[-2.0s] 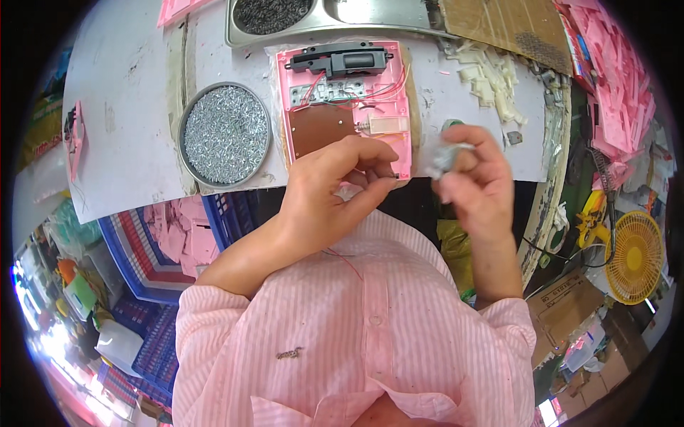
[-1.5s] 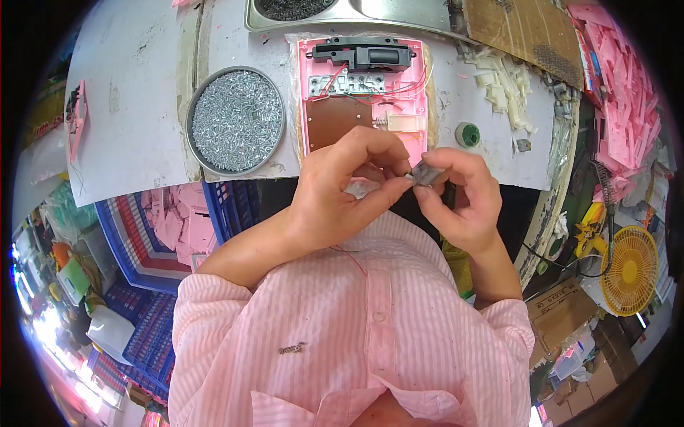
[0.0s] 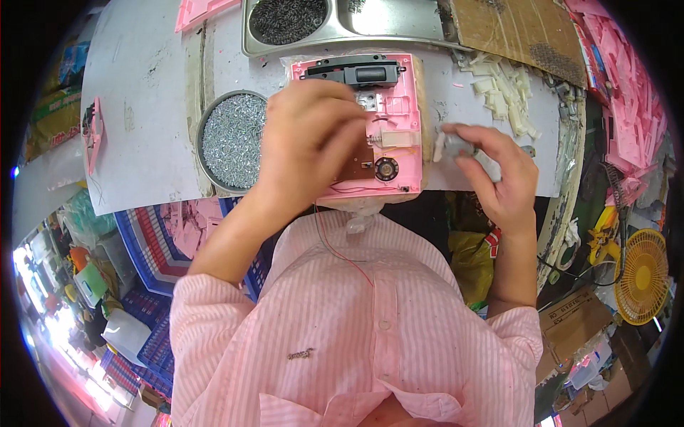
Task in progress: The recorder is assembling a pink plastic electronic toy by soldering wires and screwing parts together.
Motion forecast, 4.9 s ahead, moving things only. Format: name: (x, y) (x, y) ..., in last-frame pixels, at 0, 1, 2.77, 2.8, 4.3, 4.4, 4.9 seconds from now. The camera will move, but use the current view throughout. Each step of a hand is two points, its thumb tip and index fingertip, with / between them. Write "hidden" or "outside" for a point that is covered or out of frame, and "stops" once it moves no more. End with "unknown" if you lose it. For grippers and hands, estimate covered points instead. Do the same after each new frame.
small silver motor: (454, 145) hidden (402, 102) stops
black-handled soldering iron: hidden hidden (621, 206) (621, 206) (486, 140) (495, 166) (478, 183)
left hand: (356, 125)/(359, 112) (365, 96)/(369, 80) (387, 137)/(392, 130) (391, 137)/(395, 129) (381, 112)/(383, 103) (386, 117)/(385, 105) (388, 114)/(387, 103)
right hand: (453, 162)/(459, 138) (377, 115)/(379, 96) (604, 220)/(605, 219) (610, 231)/(612, 229) (451, 142)/(482, 106) (473, 160)/(496, 134) (460, 175)/(475, 157)

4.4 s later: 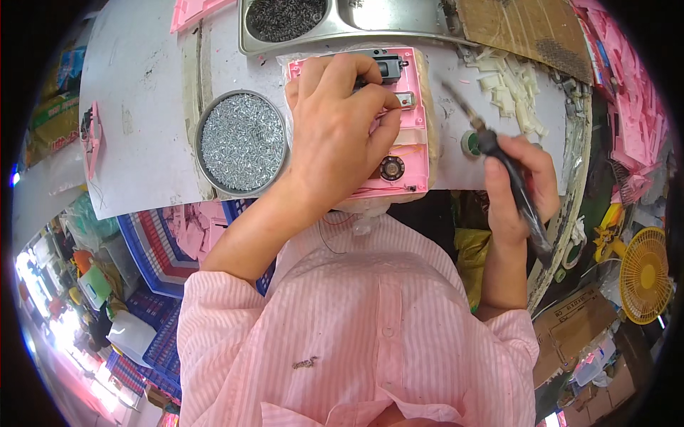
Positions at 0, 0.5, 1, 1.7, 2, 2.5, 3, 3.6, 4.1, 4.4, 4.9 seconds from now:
black-handled soldering iron: (502, 165) (485, 183) (481, 180) (496, 181) (493, 179) (494, 172) (486, 169) (504, 170) (520, 174) (530, 162) (434, 77)
left hand: (389, 115)/(388, 103) (392, 113)/(391, 101) (393, 113)/(392, 106) (396, 110)/(391, 104) (394, 110)/(392, 100) (398, 103)/(393, 101) (393, 101)/(391, 97) (395, 102)/(394, 95) (397, 110)/(389, 89) (313, 116)/(315, 99) (368, 106)/(360, 102)
right hand: (479, 159)/(503, 133) (466, 174)/(481, 156) (464, 173)/(478, 156) (477, 178)/(494, 152) (475, 176)/(493, 151) (473, 166)/(490, 140) (462, 165)/(479, 141) (484, 174)/(499, 150) (500, 173)/(516, 151) (517, 163)/(536, 135) (390, 97)/(396, 36)

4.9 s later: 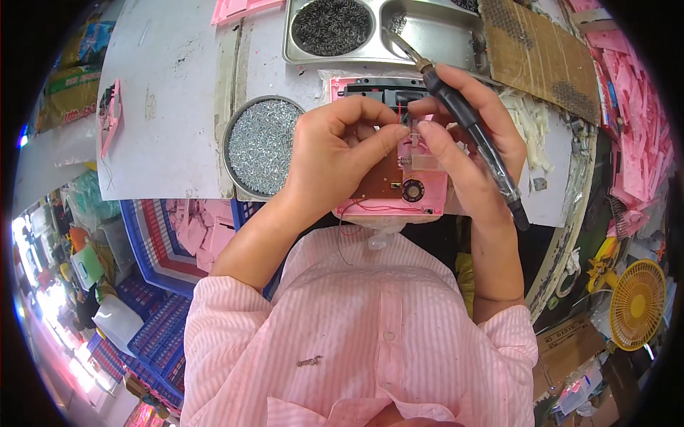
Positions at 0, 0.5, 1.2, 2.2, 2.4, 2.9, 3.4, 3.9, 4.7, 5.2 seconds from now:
black-handled soldering iron: (464, 113) (499, 126) (483, 174) (480, 172) (481, 173) (489, 173) (482, 168) (479, 164) (495, 175) (515, 180)
short red wire: (401, 113) (401, 105) (396, 110) (394, 111) (395, 111) (395, 109) (397, 112) (396, 113) (394, 110) (382, 114)
left hand: (401, 131)/(393, 125) (392, 116)/(387, 112) (388, 119)/(377, 117) (383, 118)/(376, 115) (385, 118)/(375, 115) (384, 118)/(377, 115) (388, 117)/(377, 113) (388, 117)/(377, 112) (389, 115)/(378, 113) (387, 113)/(376, 106)
right hand: (424, 126)/(437, 71) (465, 134)/(486, 89) (464, 175)/(478, 153) (461, 177)/(469, 154) (461, 176)/(471, 154) (472, 176)/(484, 153) (464, 169)/(470, 149) (460, 166)/(466, 141) (477, 179)/(489, 154) (502, 184)/(517, 159)

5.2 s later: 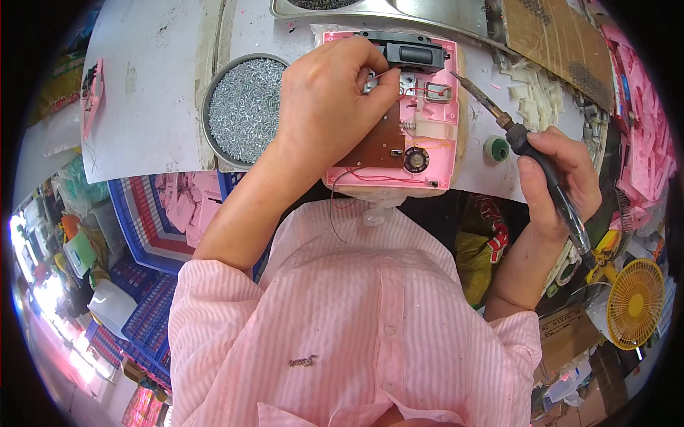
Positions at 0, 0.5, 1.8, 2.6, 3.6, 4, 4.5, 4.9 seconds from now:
black-handled soldering iron: (533, 158) (562, 185) (478, 131) (519, 221) (519, 226) (506, 225) (501, 221) (532, 227)
short red wire: (384, 73) (362, 74) stops
left hand: (390, 73)/(378, 64) (434, 145)/(429, 136) (417, 138)/(416, 133) (412, 148)/(416, 140) (413, 150)/(419, 142) (407, 152)/(421, 145) stops
right hand: (518, 160)/(537, 135) (549, 190)/(571, 168) (443, 143)/(470, 107) (510, 221)/(524, 197) (508, 228)/(520, 206) (489, 222)/(499, 200) (483, 216)/(491, 195) (527, 227)/(539, 204)

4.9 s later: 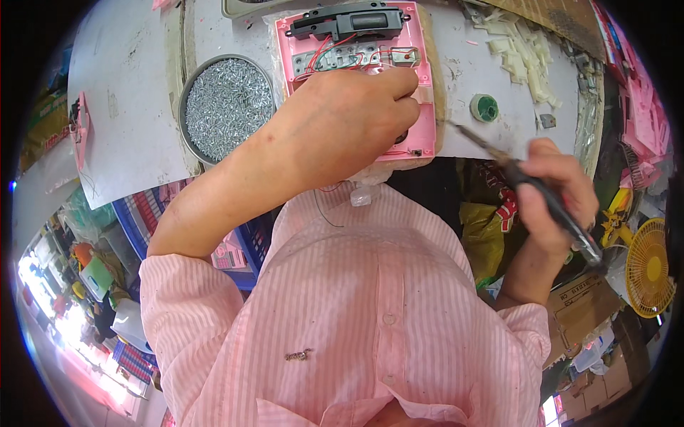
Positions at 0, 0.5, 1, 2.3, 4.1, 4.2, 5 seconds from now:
black-handled soldering iron: (531, 187) (622, 261) (632, 185) hidden hidden hidden hidden
pink plastic cover panel: hidden hidden hidden hidden (583, 104) (571, 95) (286, 22)
left hand: (383, 126)/(393, 114) (375, 123)/(385, 114) (377, 128)/(385, 117) (342, 74)/(348, 59) (353, 128)/(400, 71) (354, 131)/(401, 73) (176, 35)/(202, 7)
right hand: (526, 188)/(535, 160) (627, 262)/(630, 258) (635, 207)/(631, 198) (408, 64)/(426, 63) (624, 149)/(619, 129) (612, 141)/(607, 121) (499, 26)/outside

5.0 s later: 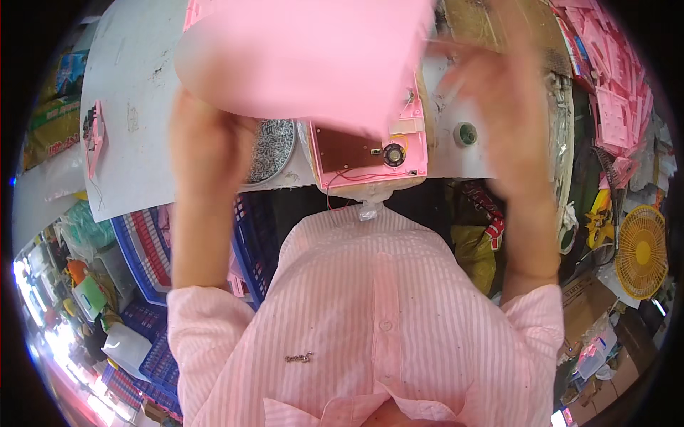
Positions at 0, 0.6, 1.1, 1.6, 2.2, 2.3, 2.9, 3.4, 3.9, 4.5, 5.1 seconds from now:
pink plastic cover panel: (321, 59) (367, 116) stops
gray electric screwdriver: hidden hidden hidden outside (426, 166) (401, 175) (556, 214) (529, 240) (565, 229) (565, 117) (552, 88)
left hand: (234, 52)/(249, 32) (340, 158)/(307, 102) (282, 144)/(270, 122) (285, 136)/(270, 138) (357, 176)/(351, 163) (352, 173)/(343, 158) (288, 137)/(281, 139) (382, 176)/(381, 168) (416, 188)/(419, 177) (280, 125)/(269, 119) (254, 106)/(248, 110)
right hand: (482, 69)/(492, 9) (410, 144)/(416, 95) (460, 75)/(449, 44) unknown

